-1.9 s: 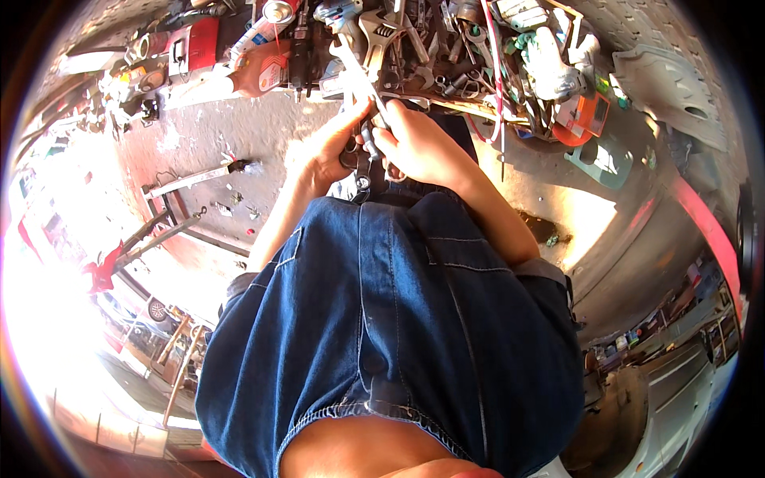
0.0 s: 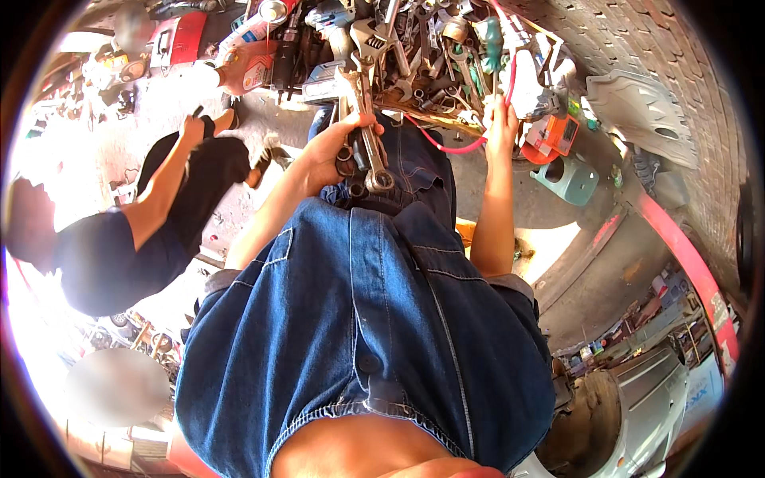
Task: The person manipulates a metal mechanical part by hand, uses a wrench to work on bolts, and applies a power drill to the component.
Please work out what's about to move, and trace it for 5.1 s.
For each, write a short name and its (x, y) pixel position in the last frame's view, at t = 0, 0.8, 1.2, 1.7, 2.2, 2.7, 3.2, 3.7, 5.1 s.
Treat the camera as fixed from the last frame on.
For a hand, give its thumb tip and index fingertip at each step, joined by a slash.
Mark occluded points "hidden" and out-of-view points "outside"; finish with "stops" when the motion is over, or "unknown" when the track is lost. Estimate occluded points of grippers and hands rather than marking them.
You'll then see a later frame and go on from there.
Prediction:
bundle of steel wrenches and pliers: (362, 125) (368, 127) (368, 125) (372, 132) (368, 129) (374, 130) (375, 128) (377, 131) (379, 110)
bunch of long combination wrenches: hidden hidden (479, 79) (530, 90) (530, 71) (510, 37) (487, 20) (495, 28) (397, 77)
long green-handled screwdriver: (494, 62) (432, 52) stops
left hand: (369, 116)/(377, 131) (375, 118)/(383, 132) (374, 116)/(383, 125) (381, 119)/(387, 129) (374, 113)/(384, 120) (378, 119)/(386, 121) (379, 121)/(389, 122) (383, 120)/(392, 123) (401, 157)/(409, 126)
right hand: (500, 98)/(489, 100) (481, 99)/(483, 96) (476, 99)/(487, 97) (510, 97)/(510, 100) (536, 54)/(531, 53) (513, 15)/(507, 21) (481, 15)/(477, 17) (498, 22)/(485, 16) (397, 98)/(398, 95)

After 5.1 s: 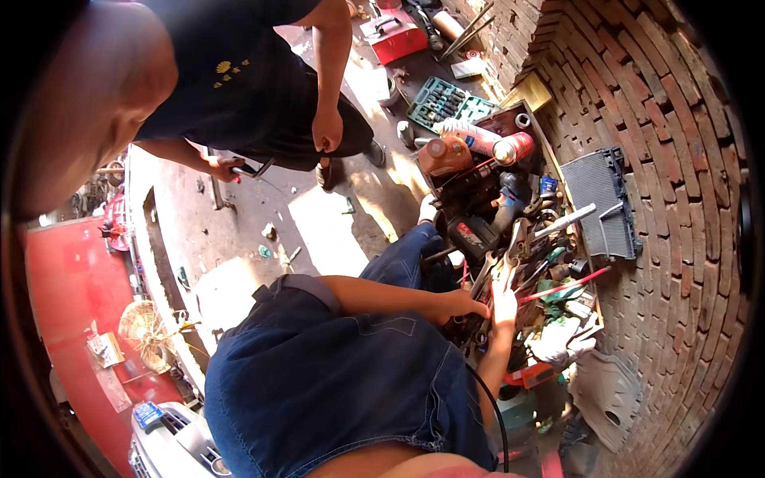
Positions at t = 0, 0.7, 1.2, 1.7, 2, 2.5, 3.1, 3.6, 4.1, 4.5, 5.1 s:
bundle of steel wrenches and pliers: (484, 287) (481, 293) (475, 288) (467, 292) (474, 294) (483, 295) (482, 297) (473, 293) (490, 315) (493, 335) (480, 377)
bunch of long combination wrenches: (507, 272) (505, 289) (513, 305) (497, 309) (494, 296) hidden hidden hidden hidden hidden hidden
left hand: (468, 328)/(487, 313) (482, 307)/(487, 318) (485, 302)/(483, 311) (480, 295)/(475, 307) (478, 312)/(474, 313) (476, 322)/(458, 316) (466, 317)/(457, 315) (448, 322)/(451, 314) (480, 297)/(479, 298) (469, 283)/(467, 285) (483, 291)/(484, 286)
right hand: (494, 285)/(494, 281) (498, 283)/(497, 280) (513, 296)/(513, 297) (501, 297)/(493, 297) (497, 290)/(492, 287) (487, 286)/(484, 281) (481, 287)/(484, 284) (465, 280)/(477, 284) (509, 302)/(500, 292) (499, 322)/(497, 316) (496, 370)/(488, 367)

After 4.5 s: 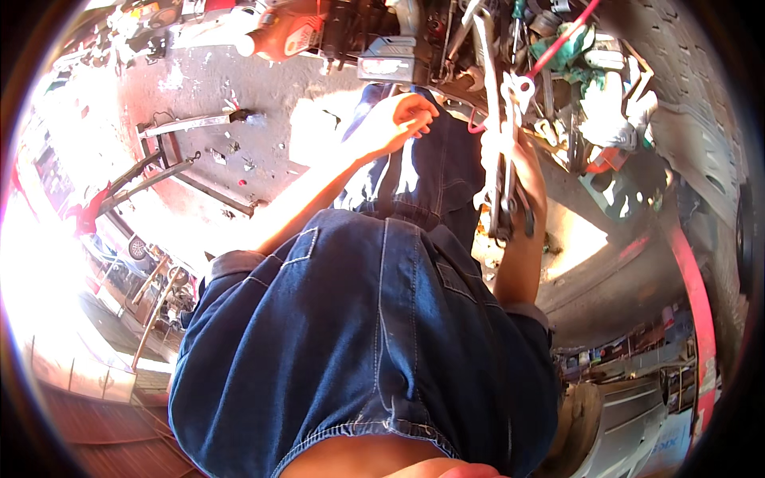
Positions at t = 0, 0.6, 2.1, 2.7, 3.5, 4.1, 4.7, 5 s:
bundle of steel wrenches and pliers: (504, 155) (534, 207) (523, 194) (522, 192) (520, 186) stops
short steel socket: hidden hidden hidden hidden hidden (517, 97) (448, 87) hidden
left hand: (427, 114)/(433, 116) (470, 103)/(469, 96) (480, 111)/(471, 95) (472, 75)/(471, 62) (485, 59)/(472, 48) (500, 86)/(533, 83) (461, 100)/(455, 94) (466, 106)/(470, 95)
right hand: (498, 136)/(493, 127) (548, 190)/(538, 188) (530, 178)/(525, 181) (525, 179)/(517, 180) stops

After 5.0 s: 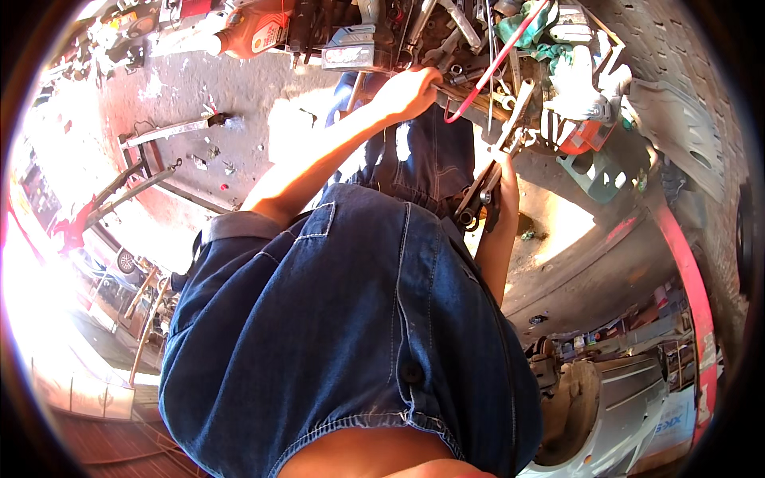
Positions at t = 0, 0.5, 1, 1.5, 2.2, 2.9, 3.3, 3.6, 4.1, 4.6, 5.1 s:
bundle of steel wrenches and pliers: (494, 164) (492, 167) (493, 165) (497, 164) (505, 163) (489, 150) (493, 148) (495, 150) (497, 146) (500, 144) (503, 142)
blue cordless impact driver: (361, 24) (361, 24) (361, 24) (361, 24) (361, 24) outside outside (422, 20) (487, 30) (481, 45) (481, 45)
left hand: (433, 90)/(436, 79) (453, 45)/(446, 28) (463, 46)/(450, 51) (465, 77)/(459, 80) (462, 90)/(450, 77) (392, 19)/(349, 2) (385, 11)/outside (435, 49)/(417, 7) (485, 78)/(458, 24) (398, 35)/(378, 19) (391, 47)/(382, 43)
right hand: (498, 152)/(490, 155) (496, 151)/(490, 152) (498, 152)/(491, 155) (499, 152)/(493, 156) (508, 137)/(503, 145) (490, 127)/(490, 139) (494, 129)/(494, 143) (497, 131)/(490, 141) (494, 131)/(491, 132) (504, 133)/(496, 139) (506, 132)/(499, 139)

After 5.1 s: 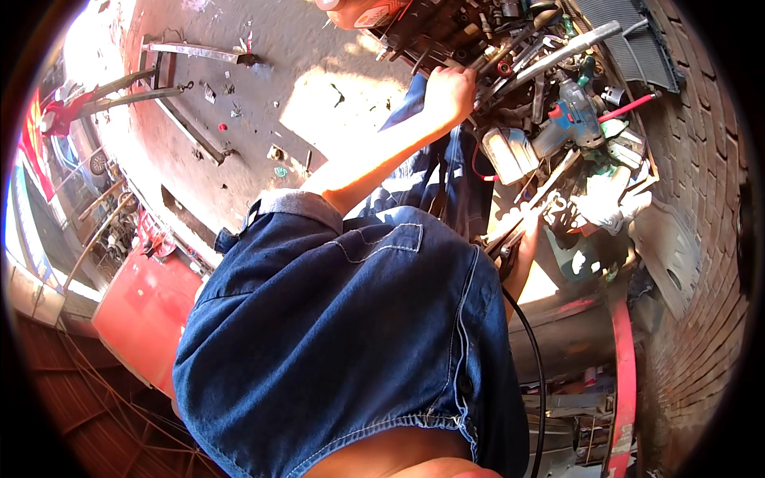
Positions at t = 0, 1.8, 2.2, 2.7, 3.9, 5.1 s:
bundle of steel wrenches and pliers: (526, 215) (521, 220) (523, 214) (527, 228) (398, 262) (195, 173)
long steel socket: hidden (484, 67) (478, 63) (452, 74) hidden (218, 258)
left hand: (474, 87)/(468, 79) (471, 36)/(497, 101) (470, 40)/(487, 91) (437, 43)/(457, 92) (386, 191)/(406, 186) (226, 271)/(218, 260)
right hand: (533, 208)/(523, 211) (529, 204)/(522, 214) (531, 211)/(524, 220) (539, 210)/(532, 217) (414, 268)/(410, 265) (195, 179)/(195, 178)

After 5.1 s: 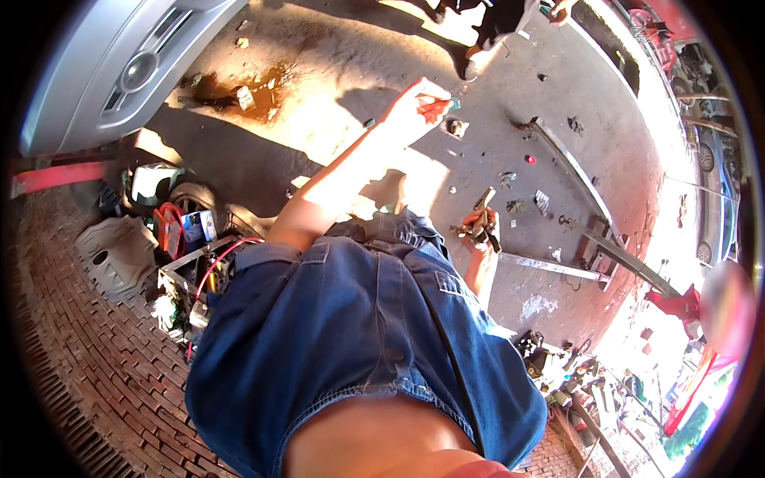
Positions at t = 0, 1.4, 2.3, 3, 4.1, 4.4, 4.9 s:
bundle of steel wrenches and pliers: (482, 221) (355, 180) (167, 277) (164, 260) (158, 253) (160, 249) (162, 235)
blue cordless impact driver: hidden hidden (203, 334) (212, 330) (251, 353) (239, 353) (239, 353)
left hand: (422, 78)/(446, 95) (265, 271)/(270, 266) (199, 321)/(210, 329) (202, 320)/(222, 321) (239, 346)/(256, 350) (202, 324)/(202, 326) (183, 283)/(185, 283)
right hand: (489, 207)/(484, 213) (311, 65)/(311, 78) (166, 284)/(167, 285) (163, 267)/(167, 268) (156, 259)/(158, 260) (159, 254)/(161, 255) (160, 239)/(163, 240)

